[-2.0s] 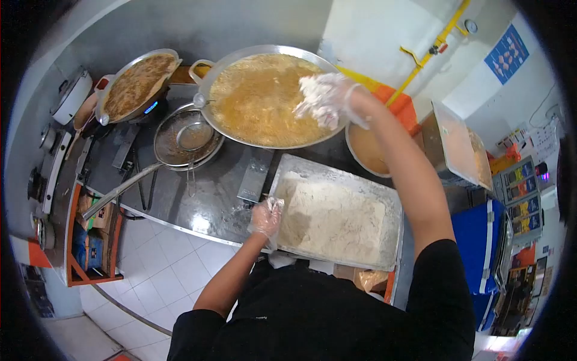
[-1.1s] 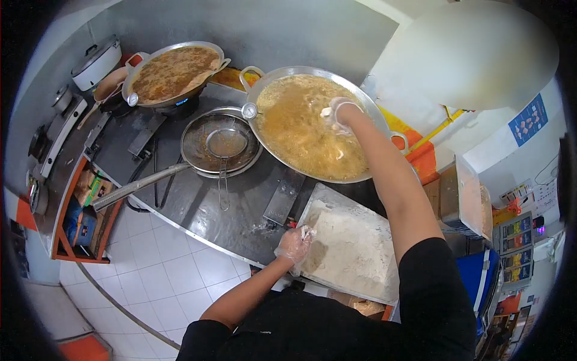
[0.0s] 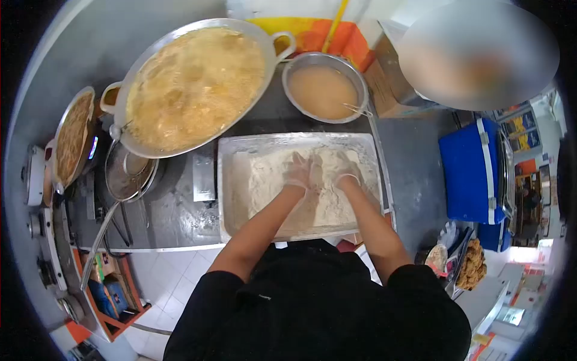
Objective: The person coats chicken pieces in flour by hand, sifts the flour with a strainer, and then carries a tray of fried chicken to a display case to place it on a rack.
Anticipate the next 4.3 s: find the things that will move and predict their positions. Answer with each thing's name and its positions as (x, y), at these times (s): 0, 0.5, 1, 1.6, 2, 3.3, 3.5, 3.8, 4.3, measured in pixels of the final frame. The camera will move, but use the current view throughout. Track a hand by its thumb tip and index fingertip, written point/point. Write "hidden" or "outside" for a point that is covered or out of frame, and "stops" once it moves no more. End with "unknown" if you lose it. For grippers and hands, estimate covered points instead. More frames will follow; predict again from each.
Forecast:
flour-coated chicken pieces: hidden hidden hidden hidden hidden (344, 188) (329, 149) (208, 82) (216, 80)
left hand: (312, 183)/(307, 158) (312, 187)/(306, 176) (310, 178)/(303, 175) (299, 184)/(296, 180) (316, 189)/(314, 188) (275, 190)/(272, 176) (251, 202)/(249, 185) (255, 208)/(251, 196) (246, 208)/(243, 200)
right hand: (320, 162)/(324, 153) (337, 193)/(340, 177) (330, 183)/(329, 175) (352, 191)/(352, 186) (336, 188)/(339, 184) (338, 189)/(342, 180) (322, 149)/(315, 143) (201, 74)/(200, 74) (205, 61)/(209, 56)

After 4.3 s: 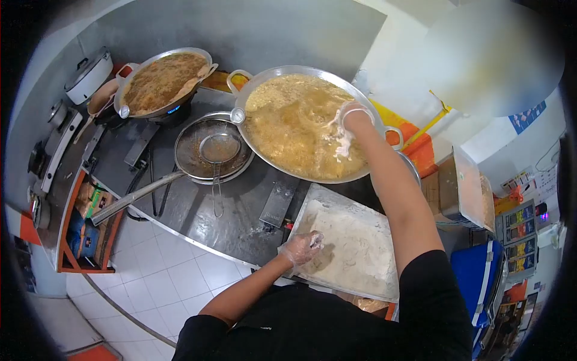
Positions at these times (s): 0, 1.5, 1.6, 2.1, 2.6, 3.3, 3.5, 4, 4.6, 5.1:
left hand: (321, 246)/(319, 240) (360, 254)/(362, 243) (362, 255)/(363, 248) (362, 249)/(358, 246) (353, 245)/(351, 239) (353, 232)/(350, 230) (361, 238)/(354, 234) (356, 268)/(350, 263) (356, 249)/(353, 247) (350, 254)/(345, 249)
right hand: (343, 118)/(345, 115) (364, 244)/(368, 237) (363, 251)/(363, 244) (375, 244)/(378, 239) (384, 249)/(382, 249) (384, 258)/(386, 255) (381, 262)/(382, 256) (366, 260)/(363, 252) (379, 259)/(378, 255) (384, 263)/(383, 261)

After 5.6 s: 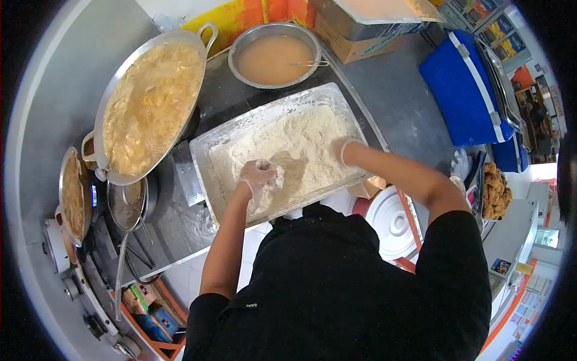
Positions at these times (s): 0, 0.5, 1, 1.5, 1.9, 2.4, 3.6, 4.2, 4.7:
flour-coated chicken pieces: hidden hidden (299, 153) (304, 160) hidden hidden (309, 150) (157, 110) (165, 96)
left hand: (274, 172)/(272, 172) (274, 172)/(272, 171) (287, 157)/(284, 152) (295, 166)/(300, 163) (285, 161)/(279, 151) (282, 152)/(281, 146) (254, 168)/(254, 159) (238, 213)/(229, 198) (235, 217)/(226, 204)
right hand: (340, 155)/(341, 153) (329, 147)/(330, 143) (303, 161)/(297, 152) (307, 166)/(302, 153) (300, 156)/(300, 147) (306, 170)/(305, 164) (304, 156)/(299, 149) (156, 118)/(153, 112) (151, 83)/(150, 81)

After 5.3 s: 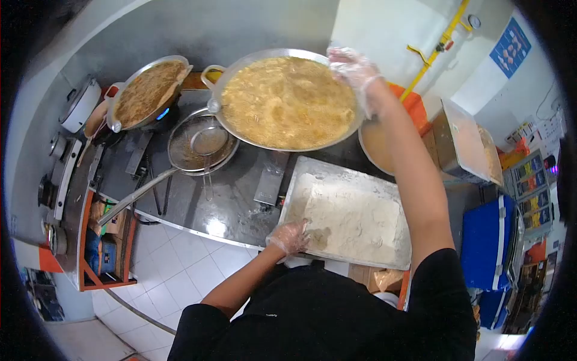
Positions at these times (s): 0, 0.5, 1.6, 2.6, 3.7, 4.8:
flour-coated chicken piece: hidden hidden hidden (369, 225) (323, 103) hidden
flour-coated chicken piece: hidden hidden hidden hidden (347, 223) (307, 90)
left hand: (309, 236)/(306, 222) (357, 226)/(357, 206) (331, 239)/(328, 237) (371, 225)/(370, 224) (341, 230)/(339, 225) (353, 248)/(349, 242)
right hand: (334, 64)/(330, 53) (370, 225)/(375, 216) (380, 228)/(379, 223) (352, 229)/(356, 222) (353, 90)/(353, 78) (373, 199)/(373, 188)

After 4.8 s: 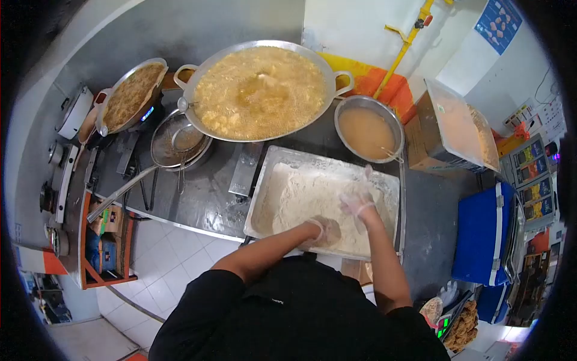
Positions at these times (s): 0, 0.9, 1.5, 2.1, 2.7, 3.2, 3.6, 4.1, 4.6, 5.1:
flour-coated chicken piece: hidden hidden hidden (366, 227) (294, 90) hidden hidden hidden hidden hidden
flour-coated chicken piece: hidden hidden hidden hidden hidden (332, 214) (358, 218) (348, 217) (334, 222) (357, 212)
left hand: (329, 239)/(325, 232) (317, 212)/(316, 207) (316, 209)/(313, 200) (339, 212)/(336, 201) (339, 223)/(337, 219) (325, 216)/(326, 207) (319, 205)/(321, 201) (335, 217)/(334, 207) (316, 225)/(322, 220) (326, 219)/(324, 205)
right hand: (342, 187)/(344, 175) (353, 215)/(346, 215) (329, 220)/(330, 214) (361, 229)/(363, 226) (325, 83)/(312, 85) (331, 214)/(328, 214) (354, 215)/(353, 216) (347, 215)/(349, 213) (334, 224)/(336, 220) (353, 211)/(356, 206)

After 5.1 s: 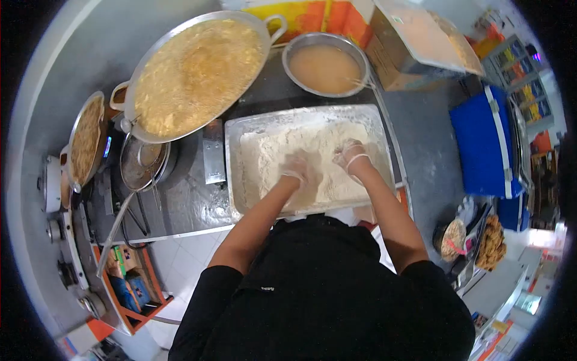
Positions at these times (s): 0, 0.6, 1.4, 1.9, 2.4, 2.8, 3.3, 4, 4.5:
flour-coated chicken piece: (341, 156) (162, 59) hidden hidden hidden hidden hidden hidden hidden
flour-coated chicken piece: hidden hidden (303, 163) (246, 59) hidden hidden hidden hidden hidden
flour-coated chicken piece: hidden hidden hidden hidden hidden hidden (306, 158) (322, 156) (333, 154)
left hand: (314, 172)/(307, 159) (314, 191)/(310, 187) (298, 170)/(296, 161) (321, 197)/(318, 191) (292, 153)/(282, 137) (297, 176)/(299, 165) (298, 165)/(300, 156) (277, 180)/(273, 170) (293, 183)/(289, 175)
right hand: (336, 156)/(338, 151) (279, 105)/(278, 95) (313, 164)/(311, 159) (277, 59)/(275, 61) (320, 146)/(333, 128) (334, 177)/(334, 166) (304, 166)/(301, 156) (302, 185)/(301, 180) (333, 153)/(328, 151)

